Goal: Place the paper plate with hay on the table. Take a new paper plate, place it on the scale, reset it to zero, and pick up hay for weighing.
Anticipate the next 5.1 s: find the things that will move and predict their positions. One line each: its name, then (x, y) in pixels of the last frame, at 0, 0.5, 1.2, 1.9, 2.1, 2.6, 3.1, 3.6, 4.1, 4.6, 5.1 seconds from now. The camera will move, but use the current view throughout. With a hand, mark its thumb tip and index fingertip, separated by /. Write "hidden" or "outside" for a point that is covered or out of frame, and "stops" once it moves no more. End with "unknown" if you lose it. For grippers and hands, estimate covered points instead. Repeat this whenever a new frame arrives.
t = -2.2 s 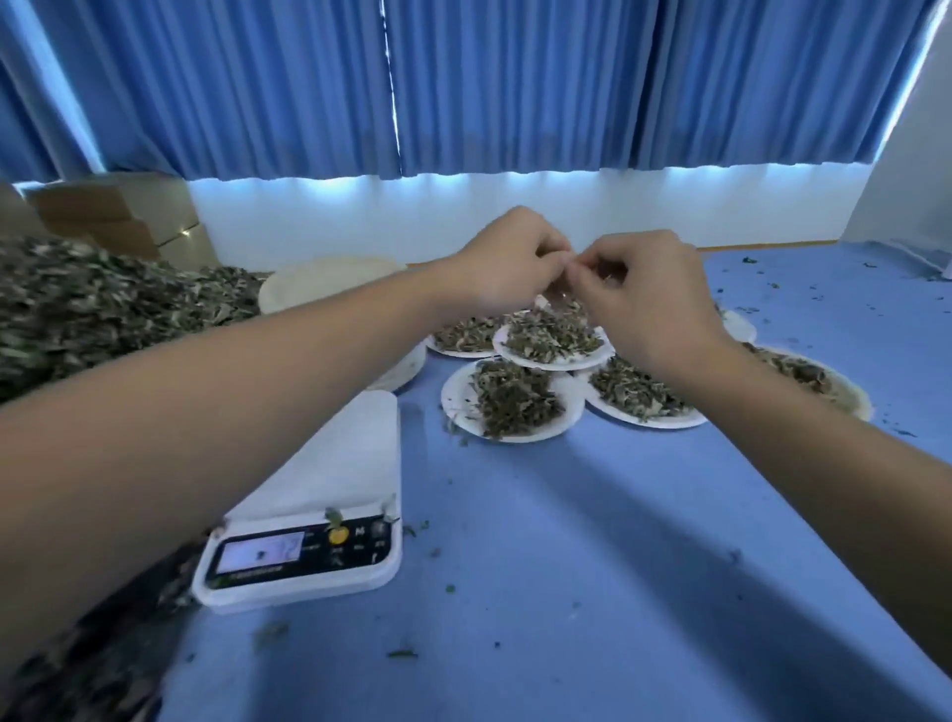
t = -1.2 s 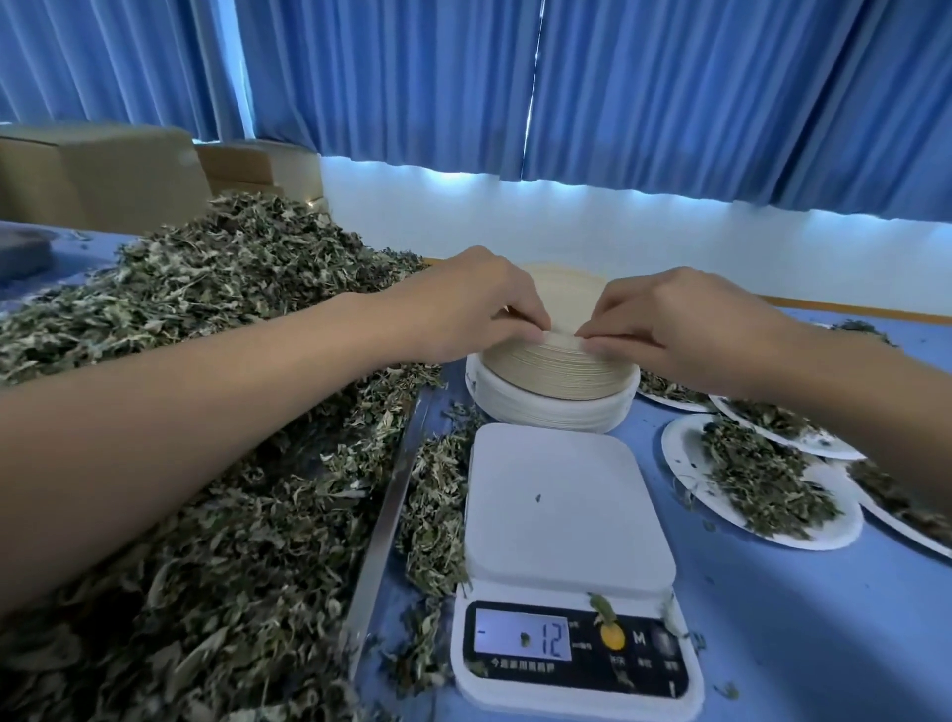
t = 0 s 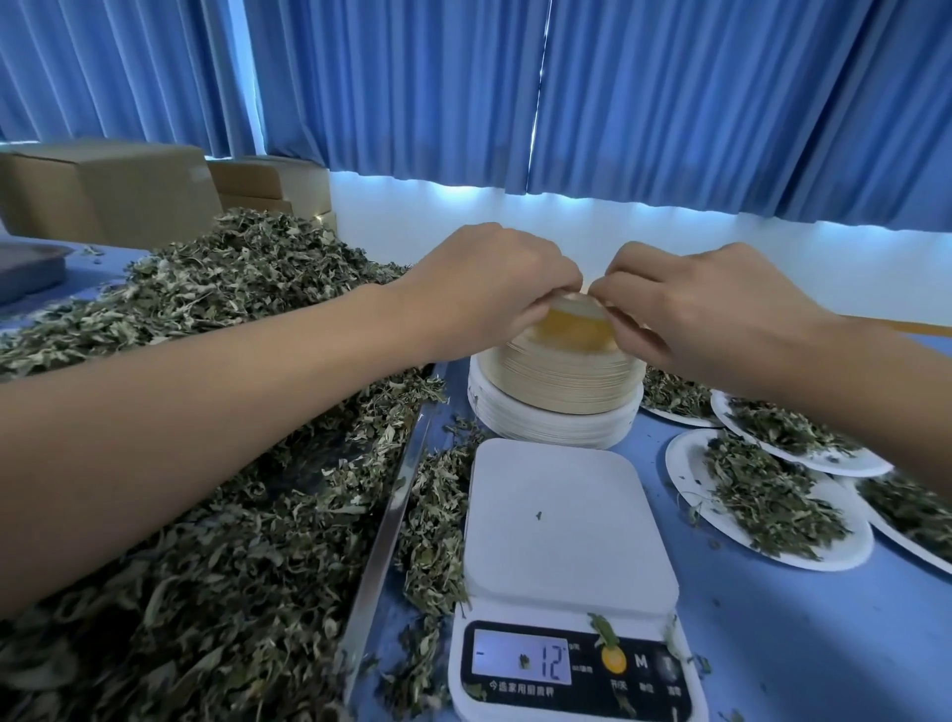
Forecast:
beige paper plate: (574, 305) (595, 495) (567, 507) stops
handful of dried hay: hidden hidden hidden (344, 552) (336, 534) (417, 397) (568, 518) stops
handful of dried hay: hidden hidden hidden hidden hidden hidden hidden hidden (344, 460) (314, 444) (541, 506)
left hand: (563, 280)/(573, 282) (583, 505)/(595, 489) (361, 528)/(391, 472) (316, 573)/(340, 550) (318, 558)/(343, 525) (439, 406)/(432, 356) (385, 368)/(407, 333) (381, 432)/(401, 418) (334, 461)/(371, 443) (315, 423)/(332, 421) (555, 459)/(556, 393)
right hand: (606, 296)/(608, 295) (759, 497)/(694, 471) (744, 566)/(824, 643) (728, 580)/(807, 656) (729, 581)/(810, 659) (726, 583)/(802, 654) (725, 583)/(812, 653) (719, 585)/(813, 653) (723, 588)/(818, 657) (724, 586)/(808, 652) (727, 599)/(810, 658)

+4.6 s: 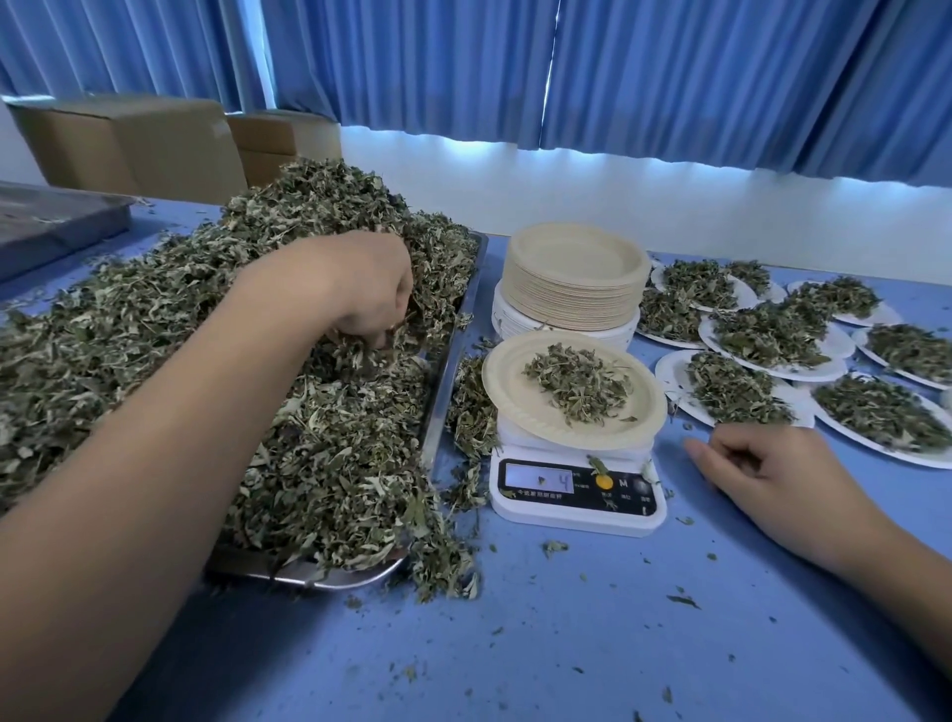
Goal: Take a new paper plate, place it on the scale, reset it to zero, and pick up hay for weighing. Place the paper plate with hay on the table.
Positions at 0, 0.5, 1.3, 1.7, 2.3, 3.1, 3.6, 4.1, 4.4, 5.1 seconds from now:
beige paper plate: (574, 389) (574, 389) (574, 389) (574, 389) (574, 389) (574, 389) (574, 389) (574, 389) (580, 394) (921, 423)
handful of dried hay: (577, 383) (577, 383) (577, 383) (577, 383) (577, 383) (577, 383) (577, 383) (577, 383) (577, 385) (930, 412)
handful of dried hay: (384, 342) (556, 381) hidden hidden hidden hidden hidden hidden hidden hidden
handful of dried hay: hidden hidden (408, 388) (424, 357) (556, 355) (556, 355) (556, 355) hidden hidden hidden
left hand: (386, 324)/(398, 324) (567, 342)/(569, 300) (394, 376)/(409, 371) (416, 344)/(438, 338) (412, 326)/(439, 320) (404, 392)/(417, 390) (409, 396)/(413, 392) (470, 330)/(460, 343) (527, 358)/(501, 357) (826, 386)/(814, 383)
right hand: (690, 445)/(746, 485) (690, 448)/(746, 487) (689, 446)/(744, 488) (690, 449)/(741, 488) (690, 448)/(746, 489) (690, 450)/(754, 488) (690, 450)/(748, 490) (693, 437)/(709, 471) (661, 398)/(656, 399) outside

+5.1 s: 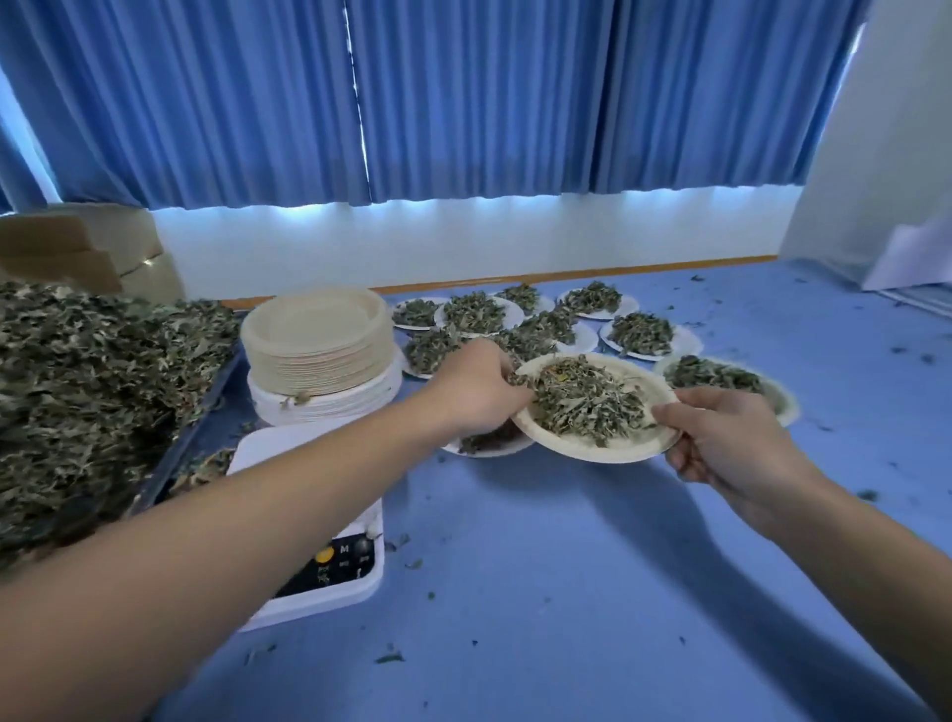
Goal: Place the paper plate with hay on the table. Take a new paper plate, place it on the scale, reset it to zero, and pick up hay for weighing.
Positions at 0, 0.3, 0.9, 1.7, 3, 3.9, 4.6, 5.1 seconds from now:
beige paper plate: (595, 406) (666, 344) (608, 302) (576, 304) stops
beige paper plate: (315, 322) (315, 322) (315, 322) (315, 322) (310, 313) (273, 428) (288, 471) (288, 471)
handful of dried hay: (586, 399) (658, 338) (604, 299) (570, 301) stops
left hand: (526, 394)/(514, 394) (603, 328)/(594, 333) (563, 295)/(557, 289) (520, 275)/(519, 280) (293, 340)/(300, 351) (237, 493)/(252, 474) (124, 529)/(121, 530) (96, 562)/(83, 572)
right hand: (650, 414)/(647, 418) (733, 358)/(722, 366) (658, 303)/(660, 308) (628, 272)/(622, 280) (302, 335)/(323, 348) (296, 486)/(283, 466) (415, 456)/(442, 498) (415, 461)/(437, 501)

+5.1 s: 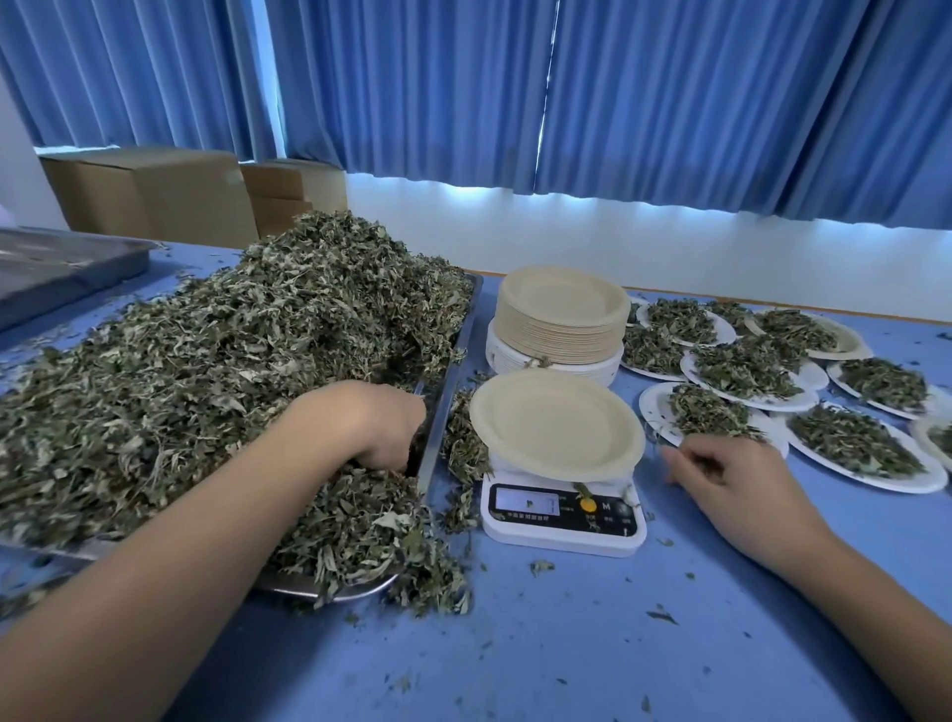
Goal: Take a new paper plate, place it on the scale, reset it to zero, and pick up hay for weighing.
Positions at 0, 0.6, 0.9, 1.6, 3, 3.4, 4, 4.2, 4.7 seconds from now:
handful of dried hay: hidden hidden (429, 335) (548, 366) (551, 420) stops
handful of dried hay: hidden hidden hidden hidden hidden (391, 460) (531, 392) (542, 404) hidden
left hand: (397, 452)/(388, 456) (416, 326)/(412, 326) (430, 323)/(422, 313) (577, 322)/(562, 337) (442, 459)/(408, 474) (427, 417)/(398, 438) (581, 334)/(529, 374) (550, 297)/(529, 354) (392, 445)/(400, 432)

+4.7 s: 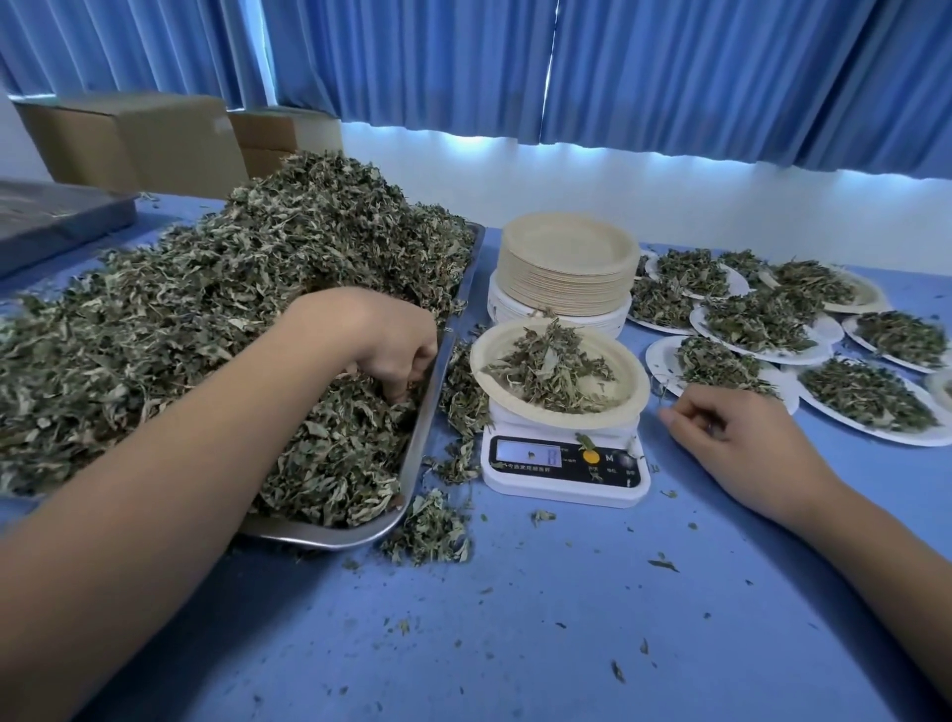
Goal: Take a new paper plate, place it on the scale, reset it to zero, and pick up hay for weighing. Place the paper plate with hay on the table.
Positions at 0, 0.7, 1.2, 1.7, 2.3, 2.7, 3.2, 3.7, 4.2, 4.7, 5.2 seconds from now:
beige paper plate: (559, 372) (559, 372) (559, 372) (559, 372) (559, 372) (559, 372) (559, 372) (559, 372) (559, 372) (613, 372) (785, 312)
handful of dried hay: (552, 368) (552, 368) (552, 368) (552, 368) (552, 368) (552, 368) (552, 368) (552, 368) (552, 368) (614, 360) (794, 296)
handful of dried hay: hidden (402, 398) (401, 345) (466, 287) (531, 335) hidden hidden hidden hidden hidden hidden
left hand: (390, 396)/(398, 383) (398, 408)/(397, 381) (389, 339)/(407, 326) (474, 297)/(475, 277) (413, 355)/(408, 346) (375, 390)/(384, 383) (423, 330)/(425, 323) (422, 293)/(422, 290) (476, 292)/(449, 320) (563, 344)/(545, 322) (700, 283)/(700, 284)
right hand: (664, 414)/(684, 442) (665, 411)/(684, 443) (666, 411)/(684, 445) (665, 410)/(687, 444) (665, 410)/(685, 444) (665, 413)/(685, 443) (666, 412)/(682, 442) (666, 411)/(683, 443) (672, 394)/(671, 418) (674, 382)/(674, 382) (834, 325)/(834, 332)

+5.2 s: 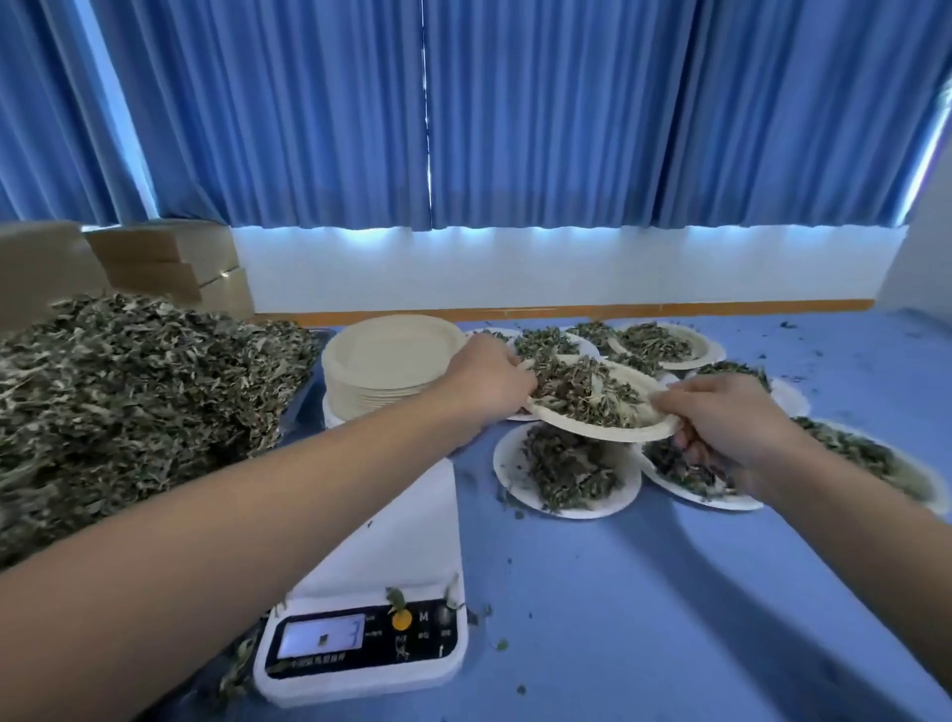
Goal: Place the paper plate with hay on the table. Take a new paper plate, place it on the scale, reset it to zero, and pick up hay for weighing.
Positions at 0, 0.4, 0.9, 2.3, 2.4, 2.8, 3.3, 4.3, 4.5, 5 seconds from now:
beige paper plate: (598, 399) (608, 327) (596, 330) hidden hidden (569, 339) stops
beige paper plate: (394, 351) (394, 351) (394, 351) (393, 347) (391, 349) (391, 349) (392, 349) (375, 504) stops
handful of dried hay: (588, 392) (600, 322) (590, 326) hidden hidden (564, 334) stops
left hand: (523, 377)/(520, 380) (554, 311)/(548, 316) (543, 316)/(550, 312) (377, 376)/(378, 391) (373, 372)/(376, 385) (376, 376)/(384, 382) (383, 377)/(385, 385) (234, 431)/(252, 450) (195, 565)/(197, 523) (205, 543)/(194, 547)
right hand: (650, 401)/(654, 406) (654, 332)/(657, 339) (641, 327)/(655, 325) (401, 378)/(404, 383) (400, 376)/(416, 382) (400, 368)/(412, 382) (402, 375)/(416, 378) (475, 478)/(506, 527) (502, 496)/(540, 559) (501, 506)/(529, 567)

